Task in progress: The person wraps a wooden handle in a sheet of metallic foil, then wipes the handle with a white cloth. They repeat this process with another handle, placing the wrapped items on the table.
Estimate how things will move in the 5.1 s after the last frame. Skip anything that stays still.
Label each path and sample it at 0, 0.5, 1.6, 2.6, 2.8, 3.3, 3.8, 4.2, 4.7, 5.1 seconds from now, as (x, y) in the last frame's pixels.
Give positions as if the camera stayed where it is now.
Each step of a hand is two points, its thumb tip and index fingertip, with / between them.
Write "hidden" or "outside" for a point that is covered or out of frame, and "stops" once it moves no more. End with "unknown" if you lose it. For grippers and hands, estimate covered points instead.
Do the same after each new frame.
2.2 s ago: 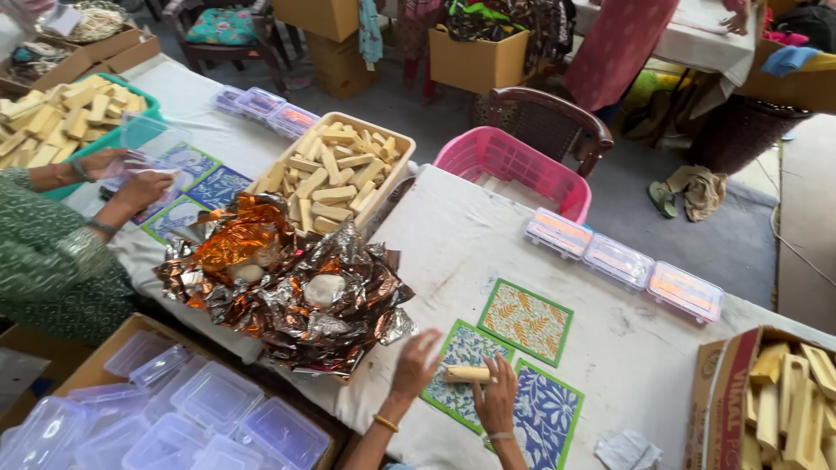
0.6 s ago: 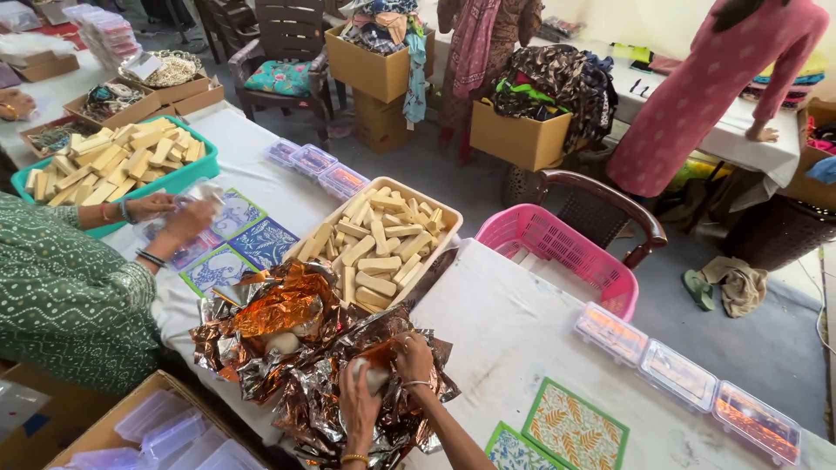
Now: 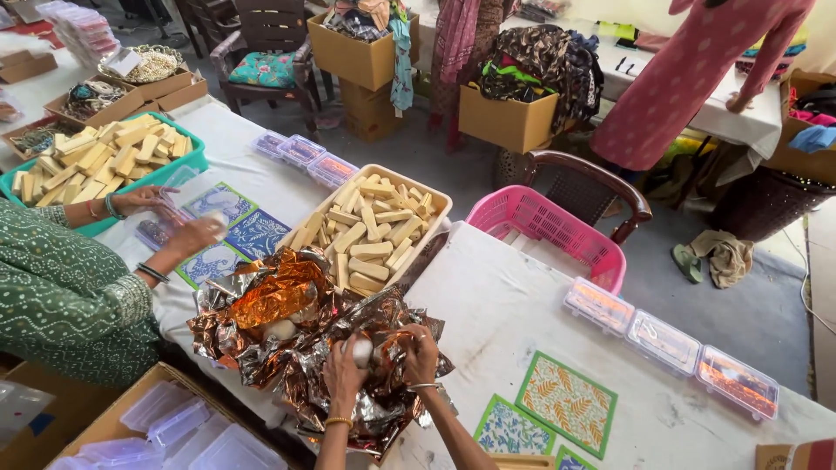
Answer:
grooved wooden handle: (522, 462) (522, 462) (522, 462) (522, 462) (522, 462) (522, 462) (522, 462) outside outside outside
silver and orange foil sheet: (389, 355) (456, 344) (501, 466) outside outside outside outside outside outside outside
round white stone weight: (359, 351) (331, 381) (363, 391) stops
left hand: (365, 368)/(354, 332) (371, 374)/(366, 347) (489, 454)/(490, 435) (501, 454)/(496, 446) (498, 446)/(496, 441) (492, 440)/(485, 429) (485, 453)/(480, 454) (453, 440)/(446, 433) (462, 436)/(455, 434) (529, 464)/(517, 462)
right hand: (402, 333)/(402, 327) (504, 369)/(507, 365) outside outside outside outside outside outside/(506, 466) outside outside/(606, 469)

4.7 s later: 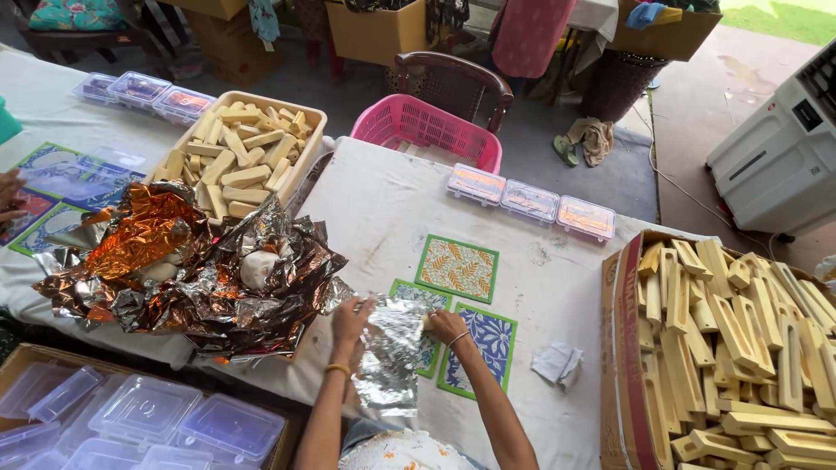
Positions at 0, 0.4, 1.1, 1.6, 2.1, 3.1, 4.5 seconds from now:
grooved wooden handle: (456, 311) (486, 288) (440, 319) (437, 317) (439, 320) stops
silver and orange foil sheet: (389, 355) (437, 363) (438, 372) (437, 377) (436, 378) (429, 378) (428, 376)
left hand: (371, 299)/(367, 302) (435, 307)/(426, 310) (431, 354)/(413, 319) (431, 358)/(416, 315) (434, 363)/(410, 306) (430, 311)/(428, 309) (423, 331)/(424, 317)
right hand: (430, 327)/(431, 320) (481, 306)/(493, 292) (460, 330)/(456, 313) (449, 332)/(448, 312) (452, 334)/(451, 314) (451, 334)/(445, 319) (441, 337)/(455, 310)

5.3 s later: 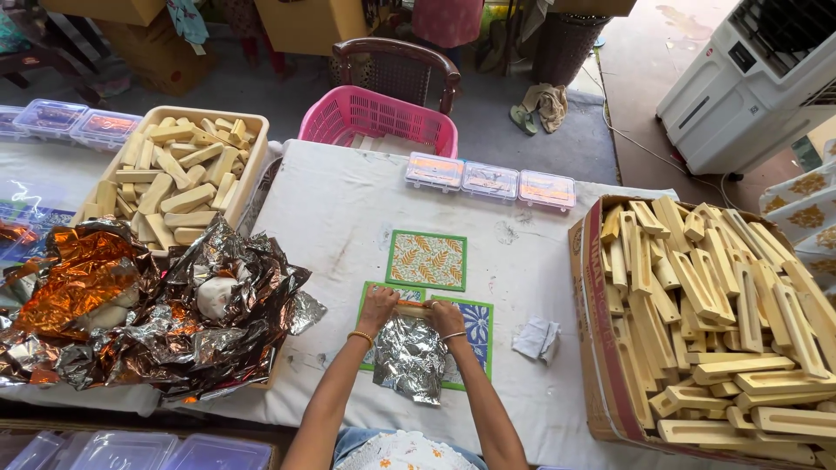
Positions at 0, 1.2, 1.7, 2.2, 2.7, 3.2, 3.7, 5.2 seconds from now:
silver and orange foil sheet: (410, 354) (411, 352) (413, 351) (415, 351) (416, 351) (416, 350) (417, 341) (420, 328)
left hand: (400, 312)/(396, 301) (411, 309)/(416, 302) (411, 316)/(415, 307) (422, 323)/(416, 306) (414, 312)/(417, 305) (414, 322)/(414, 311) (415, 319)/(417, 304) (415, 330)/(412, 320)
right hand: (425, 317)/(425, 302) (424, 305)/(426, 302) (420, 318)/(422, 304) (418, 321)/(423, 305) (421, 323)/(422, 304) (414, 321)/(421, 309) (419, 317)/(422, 306) (415, 335)/(425, 323)

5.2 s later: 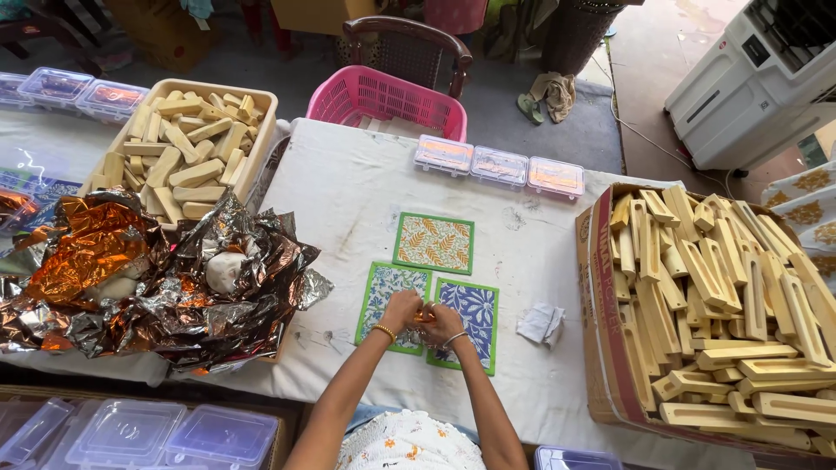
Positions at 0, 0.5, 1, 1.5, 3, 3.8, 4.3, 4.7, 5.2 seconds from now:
silver and orange foil sheet: (423, 317) (420, 310) (423, 316) (429, 318) (547, 261) stops
grooved wooden handle: hidden hidden hidden hidden hidden (468, 304) (431, 304) (431, 311) (420, 302)
grooved wooden handle: hidden hidden hidden hidden hidden hidden hidden (730, 243) (501, 277)
left hand: (417, 319)/(415, 309) (418, 315)/(419, 303) (422, 320)/(420, 300) (411, 313)/(423, 296) (411, 338)/(403, 285) (453, 305)/(465, 306) (438, 317)/(439, 313) (433, 318)/(440, 312) (434, 322)/(424, 312)
right hand: (417, 324)/(427, 313) (427, 313)/(425, 301) (420, 321)/(425, 307) (431, 323)/(429, 310) (599, 239)/(613, 238) (510, 309)/(519, 301) (717, 275)/(743, 271) (682, 265)/(693, 264) (500, 292)/(515, 287)

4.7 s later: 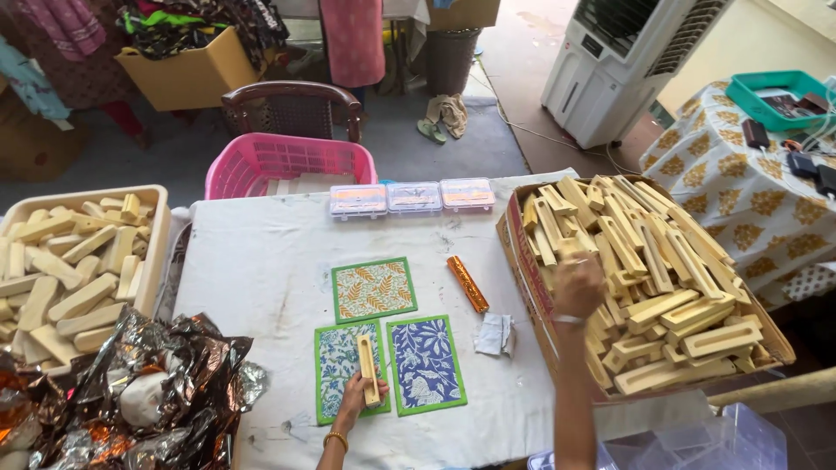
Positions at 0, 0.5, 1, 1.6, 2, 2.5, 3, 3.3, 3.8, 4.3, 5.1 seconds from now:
grooved wooden handle: (368, 368) (352, 365) (379, 361) (386, 346) (373, 353) stops
grooved wooden handle: (571, 251) (406, 327) (395, 329) stops
small white cloth: (495, 334) (495, 334) (488, 332) (422, 322) (372, 353) (393, 341) (395, 344) (358, 367) (371, 363) (390, 349) (357, 371)
left hand: (371, 376)/(378, 366) (371, 381)/(361, 373) (383, 378)/(377, 363) (386, 365)/(377, 350) (361, 365)/(360, 353) (360, 362)/(358, 353) (361, 363)/(359, 355) (360, 366)/(356, 355) (366, 373)/(360, 356) stops
right hand: (568, 260)/(577, 256) (427, 329)/(440, 319) (488, 337)/(501, 331) (430, 333)/(430, 320) (381, 356)/(371, 350) (402, 341)/(392, 340) (404, 344)/(391, 342) (367, 370)/(362, 365) (384, 360)/(373, 358) (399, 350)/(388, 346) (366, 371)/(359, 366)

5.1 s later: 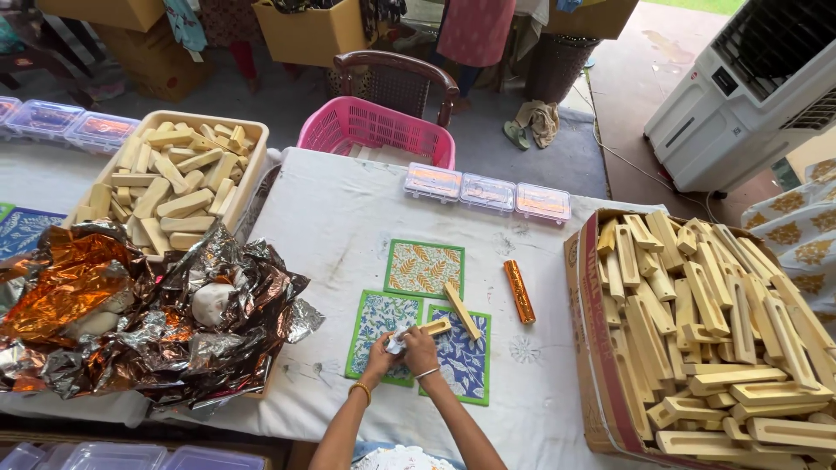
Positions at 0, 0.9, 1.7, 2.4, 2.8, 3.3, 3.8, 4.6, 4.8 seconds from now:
small white cloth: (396, 343) (431, 328) (435, 328) (410, 334) (436, 330) (428, 331) (409, 335) (423, 328) (439, 321)
left hand: (405, 346)/(402, 328) (406, 341)/(403, 324) (406, 340)/(404, 325) (402, 337)/(400, 327) (401, 337)/(401, 328) (400, 339)/(401, 329) (390, 332)/(401, 333) stops
right hand: (408, 346)/(403, 339) (440, 334)/(430, 326) (440, 336)/(435, 325) (422, 341)/(420, 331) (451, 337)/(436, 325) (433, 336)/(422, 330) (413, 349)/(403, 325) (415, 343)/(410, 322) (432, 332)/(432, 310)

